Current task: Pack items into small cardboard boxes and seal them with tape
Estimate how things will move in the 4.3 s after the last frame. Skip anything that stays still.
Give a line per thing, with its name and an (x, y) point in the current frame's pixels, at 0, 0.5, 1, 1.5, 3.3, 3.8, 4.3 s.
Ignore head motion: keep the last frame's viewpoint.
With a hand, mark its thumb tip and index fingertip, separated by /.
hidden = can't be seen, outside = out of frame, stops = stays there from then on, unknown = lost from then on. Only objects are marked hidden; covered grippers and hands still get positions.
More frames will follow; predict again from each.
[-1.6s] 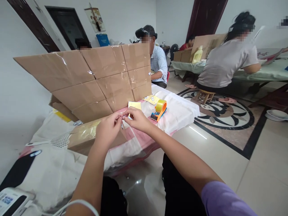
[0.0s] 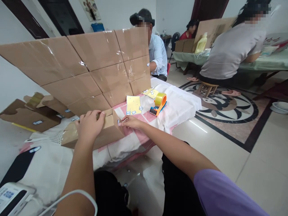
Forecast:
taped small cardboard box: (94, 130) (91, 134) (84, 130) (179, 80) (160, 79) stops
small cardboard box with flaps: (29, 117) (29, 117) (29, 117) (29, 117) (21, 117) (8, 114) (90, 129)
small blue and white sticker: (120, 123) hidden hidden hidden (163, 81) stops
left hand: (103, 112)/(101, 114) (101, 115)/(104, 115) (100, 117)/(102, 112) (117, 125)/(120, 117) unknown
right hand: (117, 126)/(122, 121) (115, 142)/(116, 110) (108, 137)/(110, 107) (179, 91)/(200, 76) (29, 122)/(21, 117) (8, 107)/(9, 109) (101, 105)/(103, 101)

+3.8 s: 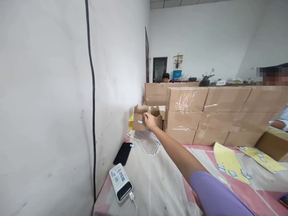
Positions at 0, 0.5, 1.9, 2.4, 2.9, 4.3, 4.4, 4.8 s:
small cardboard box with flaps: (141, 119) (202, 173) hidden hidden (198, 170) (208, 175) (209, 178) (207, 180)
yellow snack box: (131, 122) (131, 122) (137, 121) (133, 124) (169, 110) (204, 164) (204, 164) hidden
right hand: (145, 116)/(143, 116) (234, 159)/(231, 153) unknown

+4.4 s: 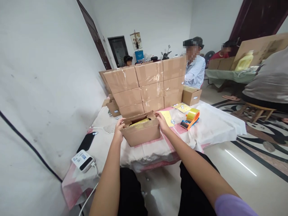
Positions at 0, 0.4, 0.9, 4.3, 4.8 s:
small cardboard box with flaps: (140, 129) (141, 131) (139, 131) (140, 135) (137, 134)
orange tape dispenser with yellow roll: (190, 119) (190, 119) (190, 119) (190, 118) (171, 127)
left hand: (126, 125)/(127, 119) (122, 121)/(126, 122) (127, 124)/(125, 120) (141, 128)/(139, 123) (172, 131)/(170, 138)
right hand: (155, 117)/(154, 113) (168, 111)/(165, 113) (164, 114)/(161, 112) (191, 113)/(190, 114) (172, 124)/(170, 123)

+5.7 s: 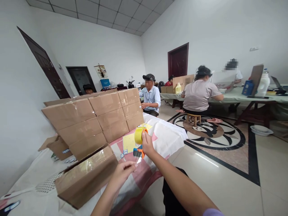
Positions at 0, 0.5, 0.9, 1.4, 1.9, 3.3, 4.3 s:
strip of clear tape: (138, 160) (136, 163) (141, 158) (142, 165) (143, 165) (142, 170) (143, 168)
left hand: (138, 164)/(137, 169) (138, 169)/(135, 176) (137, 168)/(136, 170) (143, 163)/(138, 153) (143, 163)/(139, 157) (142, 168)/(139, 167) (145, 171)/(139, 176)

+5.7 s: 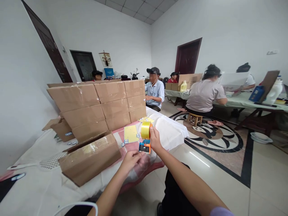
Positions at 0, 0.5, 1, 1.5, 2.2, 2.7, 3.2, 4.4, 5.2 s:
orange tape dispenser with yellow roll: (145, 137) (145, 136) (145, 137) (143, 137) (143, 140) (143, 139) (142, 139) (153, 131) (153, 132)
strip of clear tape: (144, 160) (143, 162) (142, 160) (139, 159) (138, 161) (138, 160) (137, 160) (122, 149) (109, 146)
right hand: (151, 127)/(148, 133) (151, 126)/(147, 130) (151, 126)/(147, 131) (150, 126)/(146, 130) (152, 127)/(147, 133) (151, 127)/(146, 131) (150, 128)/(145, 132) (152, 128)/(155, 124) (117, 155)/(117, 149)

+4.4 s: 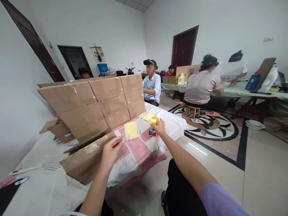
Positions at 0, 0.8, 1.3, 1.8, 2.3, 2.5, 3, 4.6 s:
small cardboard box with flaps: (89, 158) (89, 158) (89, 158) (95, 157) stops
strip of clear tape: (125, 146) (111, 144) (116, 146) (109, 146) (113, 136) (108, 132) (103, 137) (104, 141)
left hand: (125, 141)/(124, 137) (104, 141)/(103, 137) (113, 142)/(112, 140) (97, 143)/(95, 139) (108, 147)/(103, 139) (108, 148)/(103, 139) (108, 149)/(103, 141) (106, 148)/(105, 138)
right hand: (152, 123)/(155, 119) (120, 152)/(120, 147) (117, 148)/(115, 156) (113, 151)/(111, 158) (115, 141)/(114, 147) (109, 136)/(110, 141) (100, 136)/(101, 138) (102, 142)/(104, 140)

